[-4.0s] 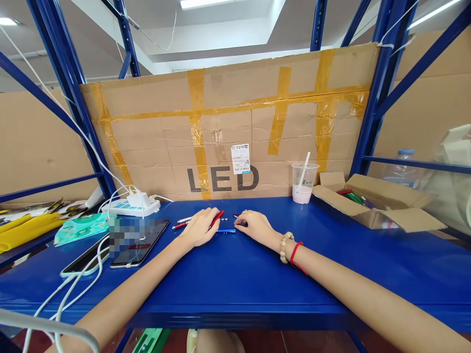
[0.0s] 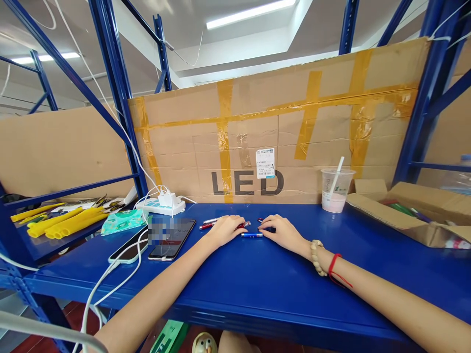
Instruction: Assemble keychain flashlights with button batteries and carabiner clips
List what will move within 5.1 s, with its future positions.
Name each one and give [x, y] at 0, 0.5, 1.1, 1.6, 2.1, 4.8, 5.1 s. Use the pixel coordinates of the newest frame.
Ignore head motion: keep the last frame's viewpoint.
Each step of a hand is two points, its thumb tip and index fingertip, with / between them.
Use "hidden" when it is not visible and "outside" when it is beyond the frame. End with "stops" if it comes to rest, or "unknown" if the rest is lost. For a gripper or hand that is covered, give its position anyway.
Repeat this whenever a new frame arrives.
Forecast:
red keychain flashlight: [242, 225] [244, 223] [244, 222] [249, 222] [250, 221] [242, 216] [232, 214]
left hand: [248, 229]/[244, 228] [248, 228]/[249, 224] [248, 226]/[248, 223] [251, 227]/[253, 222] [252, 226]/[254, 221] [244, 219]/[245, 216] [235, 214]/[235, 214]
right hand: [261, 229]/[257, 230] [261, 230]/[260, 230] [262, 229]/[261, 231] [257, 223]/[254, 224] [258, 223]/[257, 222] [258, 184]/[262, 200] [253, 213]/[251, 215]

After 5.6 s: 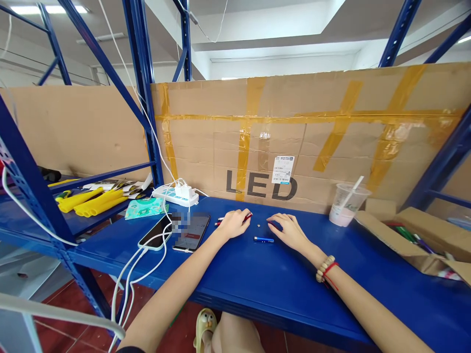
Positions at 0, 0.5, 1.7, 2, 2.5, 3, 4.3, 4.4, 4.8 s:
red keychain flashlight: [247, 216] [231, 216] [237, 218] [248, 214] [250, 221] [254, 224] [254, 222] stops
left hand: [250, 218]/[249, 216] [231, 214]/[228, 210] [232, 226]/[237, 221] [252, 222]/[251, 217] [254, 220]/[252, 225] [261, 223]/[261, 228] [261, 220]/[261, 223] stops
right hand: [271, 223]/[267, 223] [271, 221]/[267, 220] [269, 225]/[262, 223] [265, 229]/[256, 225] [266, 229]/[261, 229] [269, 222]/[268, 224] [278, 219]/[275, 221] [283, 214]/[281, 219] [274, 232]/[278, 234]

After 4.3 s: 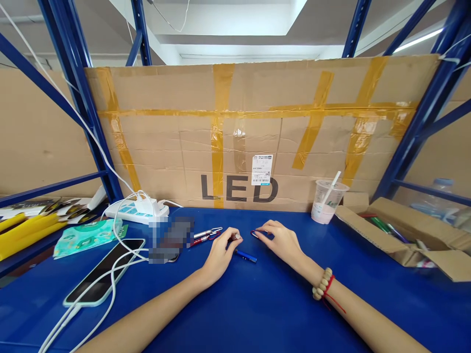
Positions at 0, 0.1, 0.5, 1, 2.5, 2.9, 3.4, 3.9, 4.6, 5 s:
red keychain flashlight: [233, 238] [232, 236] [229, 237] [239, 241] [243, 249] [241, 241] [243, 244] [241, 249] [238, 239] [229, 235]
silver flashlight end cap: hidden [270, 244] [263, 243] [255, 240] [249, 249] [248, 241] [250, 245] [247, 249] [245, 237] [233, 229]
left hand: [240, 236]/[242, 239] [240, 235]/[242, 238] [239, 233]/[241, 236] [244, 241]/[248, 242] [246, 251]/[250, 252] [245, 244]/[251, 243] [246, 247]/[250, 249] [245, 252]/[241, 258] [245, 239]/[247, 240] [241, 235]/[236, 242]
right hand: [260, 229]/[258, 231] [265, 223]/[264, 228] [257, 245]/[262, 247] [253, 242]/[254, 241] [244, 250]/[252, 255] [248, 236]/[252, 248] [249, 246]/[252, 246] [245, 250]/[250, 254] [256, 236]/[255, 234] [253, 243]/[253, 247]

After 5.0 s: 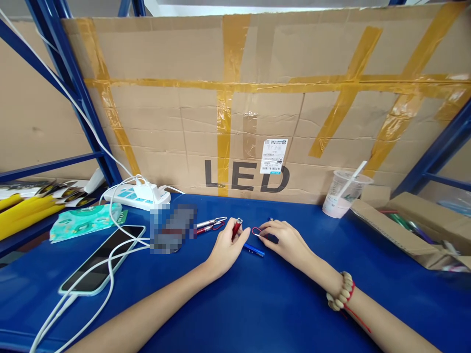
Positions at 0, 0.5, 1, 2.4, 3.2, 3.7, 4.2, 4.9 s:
red keychain flashlight: [236, 228] [239, 235] [243, 237] [219, 228] [209, 236] stops
blue keychain flashlight: [254, 250] [254, 250] [254, 250] [254, 250] [252, 251] [243, 232] [250, 248] [249, 239]
red carabiner clip: [257, 231] [254, 238] [254, 233] [225, 231] hidden hidden hidden hidden
blue carabiner clip: [272, 220] [272, 220] [272, 220] [272, 220] [276, 225] [288, 222] [286, 219] [284, 223]
silver flashlight end cap: [239, 221] [242, 228] [246, 228] hidden hidden hidden hidden hidden
left hand: [249, 228]/[242, 235] [248, 231]/[243, 240] [253, 236]/[247, 241] [218, 227]/[220, 223] [252, 249]/[252, 246] [247, 233]/[246, 226] [248, 242]/[254, 243] [250, 240]/[252, 235]
right hand: [260, 236]/[259, 239] [254, 244]/[246, 232] [258, 239]/[252, 236] [270, 232]/[273, 231] [277, 224]/[276, 226] [287, 222]/[286, 223] [278, 215]/[275, 216] [263, 248]/[263, 247]

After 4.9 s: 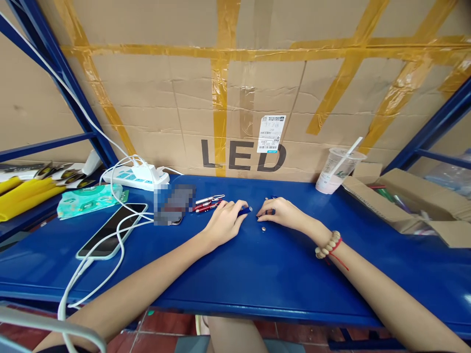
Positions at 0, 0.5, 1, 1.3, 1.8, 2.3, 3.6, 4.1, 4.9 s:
silver flashlight end cap: [269, 208] [269, 208] [269, 208] [269, 208] [269, 208] [269, 208] [269, 208] [269, 207] [248, 207]
button battery: [263, 228] [263, 228] [263, 228] [263, 228] [261, 229] [256, 222] hidden hidden hidden
right hand: [257, 219]/[257, 219] [253, 216]/[256, 217] [251, 211]/[249, 213] [249, 215]/[246, 216] [259, 230]/[258, 223] [254, 223]/[257, 222] [270, 199]/[264, 198] [269, 200]/[270, 204] [252, 210]/[248, 211]

